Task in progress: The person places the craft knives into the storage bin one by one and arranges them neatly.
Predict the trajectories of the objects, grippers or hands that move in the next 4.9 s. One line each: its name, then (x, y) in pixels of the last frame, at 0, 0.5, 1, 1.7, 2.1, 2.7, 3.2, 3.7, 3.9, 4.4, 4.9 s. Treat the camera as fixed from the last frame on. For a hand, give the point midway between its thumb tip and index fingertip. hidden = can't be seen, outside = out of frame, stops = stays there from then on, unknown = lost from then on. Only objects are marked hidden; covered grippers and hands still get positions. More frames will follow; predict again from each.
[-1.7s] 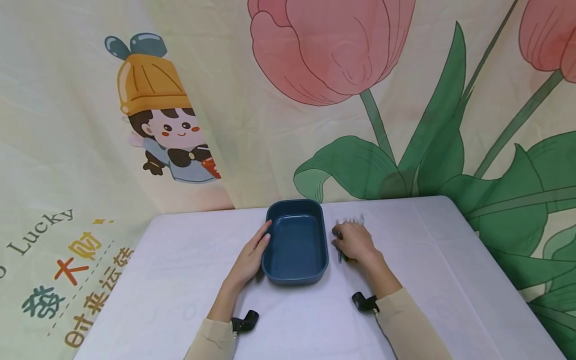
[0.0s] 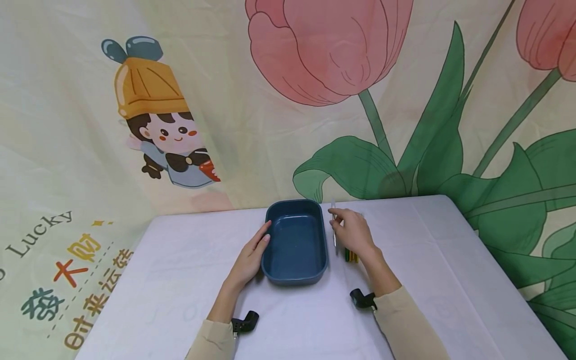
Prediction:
silver craft knife: (335, 226) (323, 221) (315, 222) (303, 226) (297, 230) (291, 232) (284, 237) (283, 246) (283, 248) stops
right hand: (314, 215) (305, 212) (295, 215) (283, 220) (276, 224) (271, 225) (265, 230) (262, 240) (263, 241) stops

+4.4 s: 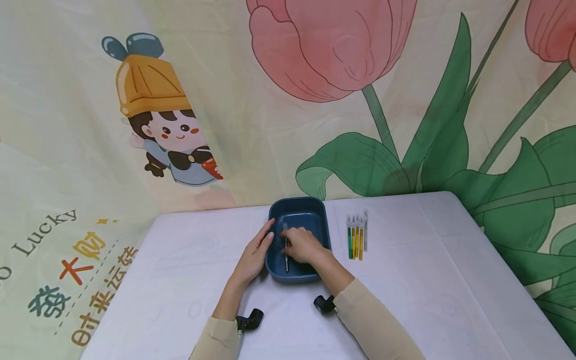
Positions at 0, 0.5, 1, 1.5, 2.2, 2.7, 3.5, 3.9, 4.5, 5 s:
right hand: (266, 242) (265, 242) (269, 233) (276, 224) (302, 210) (315, 211) (327, 220) (327, 223) (324, 227) (323, 223)

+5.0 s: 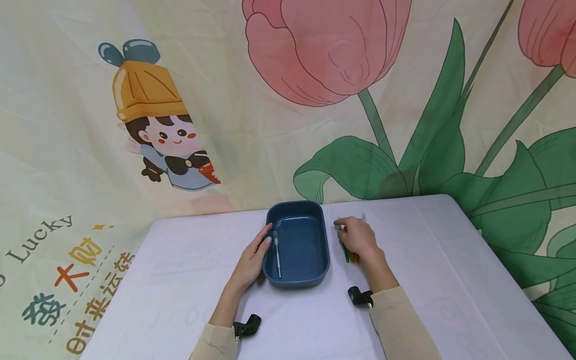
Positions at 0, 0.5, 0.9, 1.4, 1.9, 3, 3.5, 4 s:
green craft knife: (343, 242) (342, 233) (336, 226) (326, 224) (310, 227) (290, 246) (287, 251) (284, 256)
right hand: (321, 226) (319, 217) (316, 208) (306, 206) (289, 213) (270, 232) (267, 237) (265, 244)

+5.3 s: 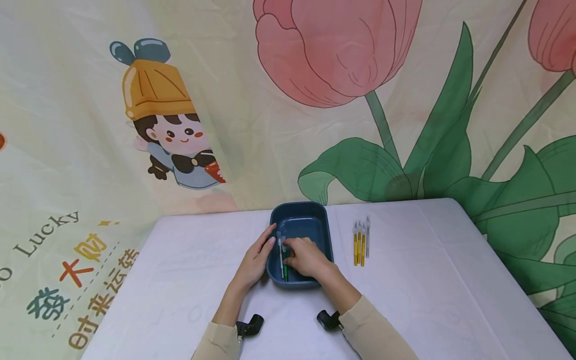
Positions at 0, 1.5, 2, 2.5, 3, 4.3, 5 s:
right hand: (269, 250) (280, 232) (293, 223) (308, 216) (322, 215) (333, 228) (333, 230)

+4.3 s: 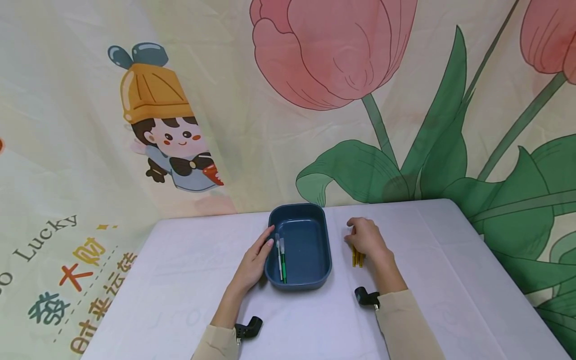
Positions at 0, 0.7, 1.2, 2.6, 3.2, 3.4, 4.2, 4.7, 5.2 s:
gold craft knife: (354, 246) (351, 246) (348, 247) (342, 236) (335, 232) (331, 231) (313, 231) (303, 236) (296, 244)
right hand: (331, 229) (331, 231) (327, 234) (322, 221) (313, 216) (309, 215) (291, 219) (282, 225) (274, 231)

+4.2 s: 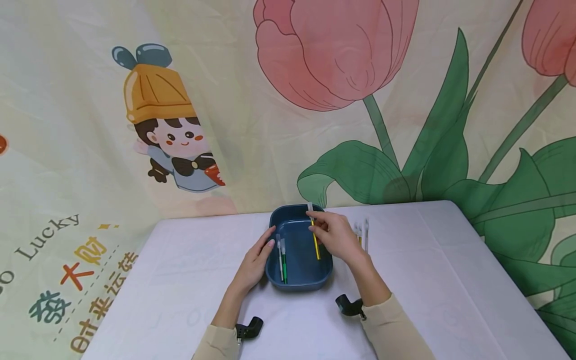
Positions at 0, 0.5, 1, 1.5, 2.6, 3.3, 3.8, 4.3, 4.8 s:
gold craft knife: (314, 232) (305, 237) (297, 244) (293, 250) (289, 259) stops
right hand: (292, 220) (283, 225) (276, 232) (272, 238) (269, 251) (269, 253) (269, 254) (271, 247) (279, 234)

